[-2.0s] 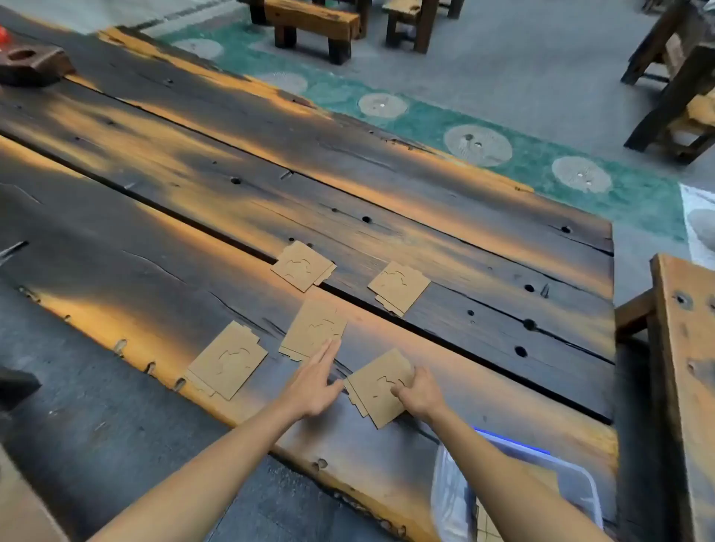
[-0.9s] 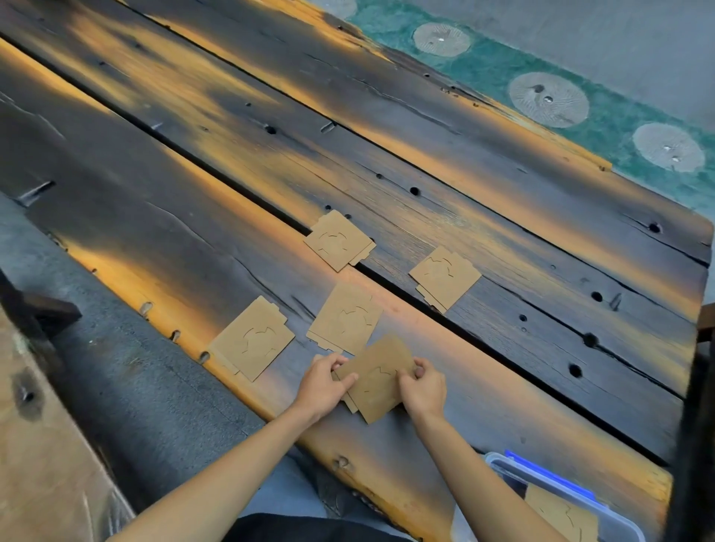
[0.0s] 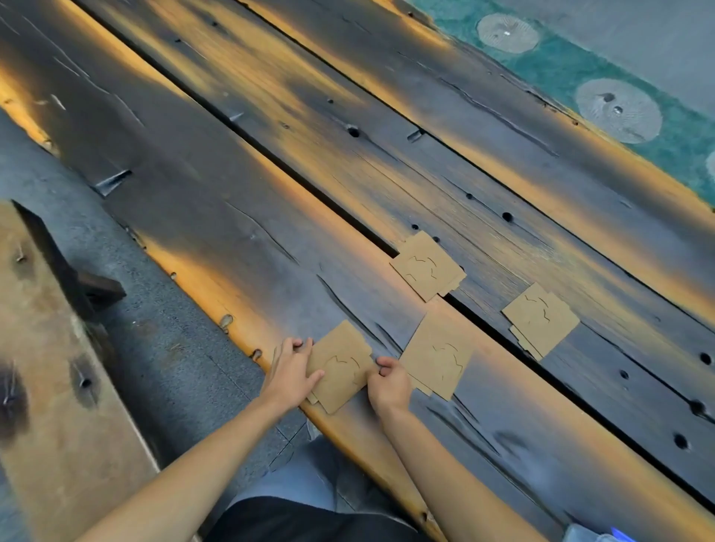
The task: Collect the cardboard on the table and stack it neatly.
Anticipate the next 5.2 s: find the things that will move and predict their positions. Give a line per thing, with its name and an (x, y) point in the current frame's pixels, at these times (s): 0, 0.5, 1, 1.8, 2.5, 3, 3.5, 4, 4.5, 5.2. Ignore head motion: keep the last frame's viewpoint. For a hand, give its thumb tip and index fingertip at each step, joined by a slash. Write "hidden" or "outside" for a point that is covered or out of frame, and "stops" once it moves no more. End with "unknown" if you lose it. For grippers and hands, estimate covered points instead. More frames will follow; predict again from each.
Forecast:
brown die-cut cardboard piece: (341, 365) (338, 362) (402, 351) (436, 367) (452, 377) (468, 397) (445, 376) (440, 284) (433, 265) (432, 270)
left hand: (324, 369)/(306, 335) (324, 369)/(314, 347) (380, 343)/(387, 344) (414, 359)/(417, 333) (434, 379)/(429, 336) (462, 390)/(474, 353) (435, 360)/(449, 346) (418, 269)/(420, 262) (417, 250)/(414, 247) (416, 258)/(411, 239)
right hand: (374, 371)/(376, 366) (366, 364)/(371, 361) (427, 358)/(442, 341) (461, 380)/(467, 367) (482, 380)/(490, 360) (495, 390)/(511, 373) (462, 360)/(464, 347) (462, 292)/(467, 286) (448, 269)/(454, 284) (449, 276)/(463, 285)

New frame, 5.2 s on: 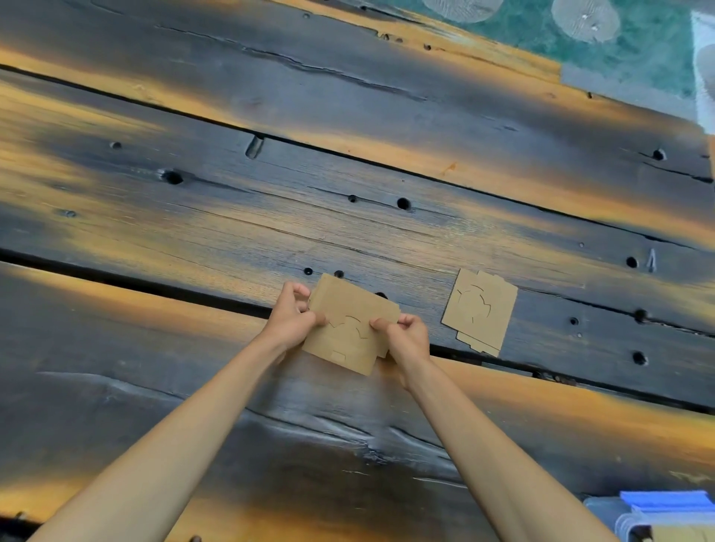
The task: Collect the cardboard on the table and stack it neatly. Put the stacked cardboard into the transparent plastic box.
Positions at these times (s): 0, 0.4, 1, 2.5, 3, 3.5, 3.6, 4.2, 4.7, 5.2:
brown die-cut cardboard piece: (349, 324) (395, 343) (504, 324) (515, 436) (533, 464) (560, 451) (583, 449) outside outside outside
left hand: (325, 322)/(308, 299) (365, 324)/(365, 297) (459, 305)/(452, 287) (509, 424)/(491, 386) (507, 427)/(519, 403) (491, 391)/(479, 371) (504, 388)/(490, 369) (648, 450)/(627, 412) outside outside
right hand: (371, 322)/(389, 320) (406, 355)/(410, 341) (486, 313)/(481, 309) (491, 422)/(483, 404) (485, 439)/(481, 403) (546, 430)/(533, 422) (566, 428)/(547, 421) (669, 482)/(656, 470) outside outside

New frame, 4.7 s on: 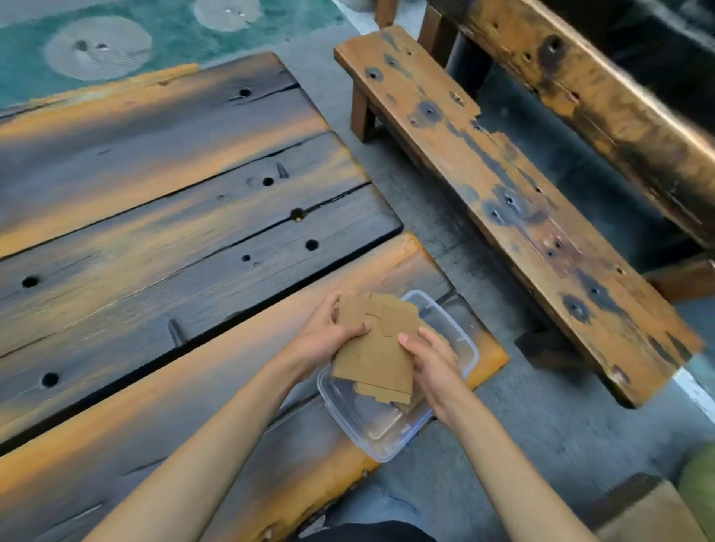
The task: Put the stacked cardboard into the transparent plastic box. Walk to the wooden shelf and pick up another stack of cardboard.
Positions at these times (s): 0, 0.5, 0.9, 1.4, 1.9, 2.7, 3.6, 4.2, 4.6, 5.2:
brown die-cut cardboard piece: (377, 344) (440, 358) (445, 368) (428, 372) (423, 387) (408, 453) hidden hidden hidden hidden
left hand: (371, 326)/(360, 299) (426, 346)/(423, 316) (423, 350)/(414, 315) (389, 371)/(392, 342) (361, 393)/(366, 362) outside outside outside outside unknown
right hand: (396, 339)/(402, 330) (463, 349)/(478, 345) (464, 367)/(487, 349) (437, 361)/(453, 337) (412, 393)/(427, 358) (166, 513)/(171, 434) outside outside outside unknown

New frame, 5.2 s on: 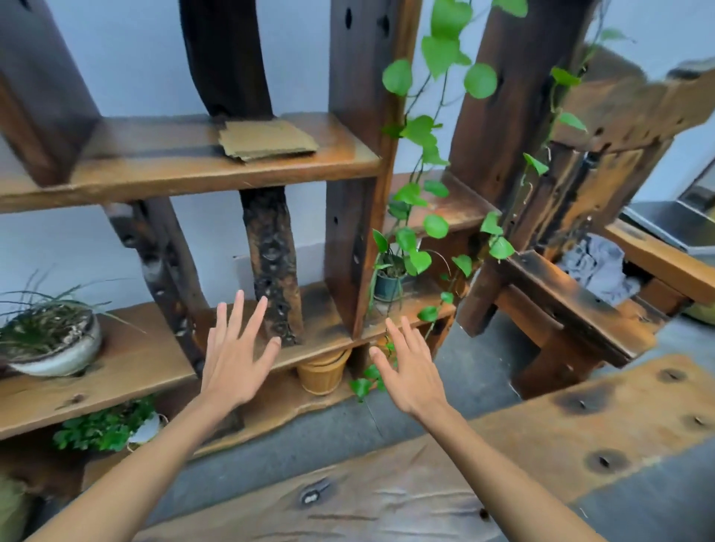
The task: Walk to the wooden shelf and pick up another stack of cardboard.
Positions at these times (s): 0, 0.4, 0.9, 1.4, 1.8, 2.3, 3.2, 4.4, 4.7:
stack of brown cardboard: (267, 139) (267, 139) (267, 139) (270, 149) (269, 108) (255, 123) (260, 127) (270, 144) (304, 172)
left hand: (275, 339)/(261, 300) (254, 236)/(231, 192) (251, 116)/(219, 111) (257, 135)/(236, 135) (258, 101)/(243, 84) (238, 130)/(219, 99) (257, 147)/(219, 93) (258, 156)/(235, 119) (289, 188)/(271, 153)
right hand: (375, 347)/(389, 318) (342, 247)/(347, 216) (322, 115)/(323, 119) (297, 138)/(313, 134) (299, 119)/(298, 114) (275, 131)/(287, 79) (267, 144)/(289, 98) (284, 152)/(296, 113) (320, 179)/(330, 155)

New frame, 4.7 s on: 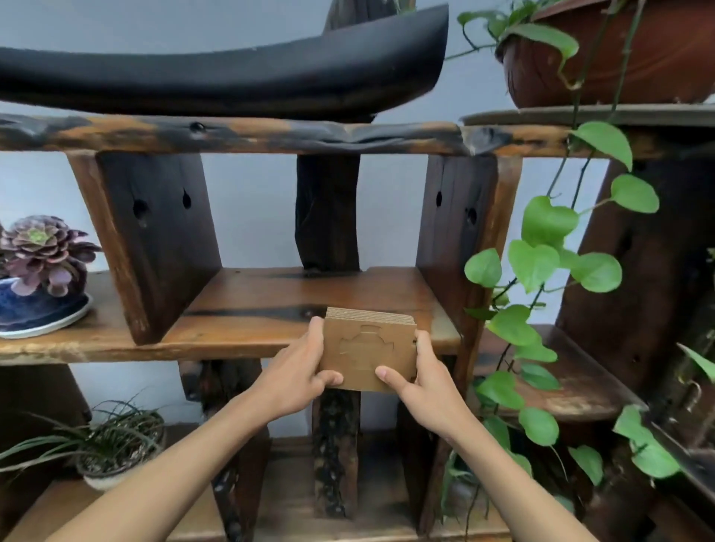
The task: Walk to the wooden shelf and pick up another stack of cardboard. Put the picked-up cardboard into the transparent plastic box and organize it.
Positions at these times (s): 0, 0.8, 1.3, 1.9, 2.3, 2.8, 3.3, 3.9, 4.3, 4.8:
stack of brown cardboard: (368, 351) outside outside hidden hidden hidden hidden hidden hidden hidden
left hand: (345, 374)/(333, 335) outside/(401, 536) outside unknown
right hand: (380, 368)/(396, 340) outside outside unknown

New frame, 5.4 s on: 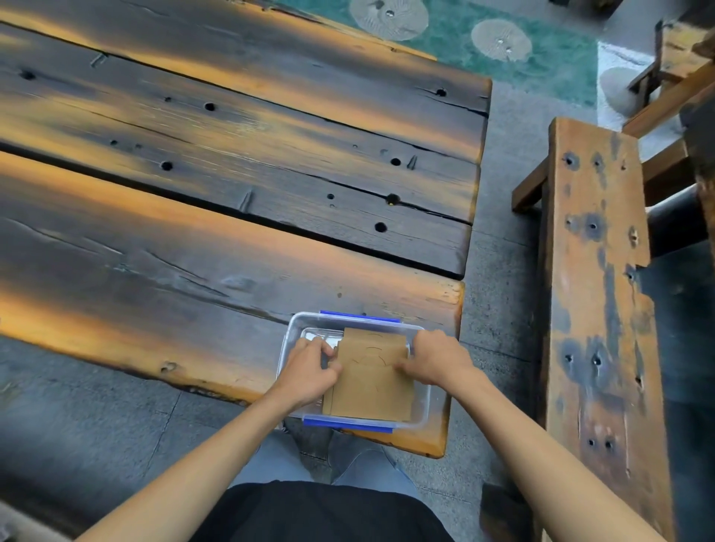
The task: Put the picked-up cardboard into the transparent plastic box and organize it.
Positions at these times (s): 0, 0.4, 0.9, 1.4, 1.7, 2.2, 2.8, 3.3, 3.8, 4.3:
stack of brown cardboard: (371, 375) (371, 376) (373, 379) (367, 370) (368, 360) (379, 363) (375, 365) stops
left hand: (337, 363)/(333, 357) (365, 339)/(352, 325) (375, 341)/(361, 330) (345, 317)/(345, 327) (342, 309)/(351, 330) (359, 318)/(350, 340) (372, 325)/(365, 327) (363, 331)/(364, 328) (367, 332)/(359, 323) (362, 339)/(350, 322)
right hand: (403, 358)/(420, 362) (421, 351)/(407, 336) (401, 364)/(391, 336) (375, 347)/(384, 338) (382, 321)/(391, 311) (398, 324)/(392, 311) (408, 340)/(391, 319) (397, 343)/(397, 331) (391, 343)/(391, 322) (390, 340)/(395, 328)

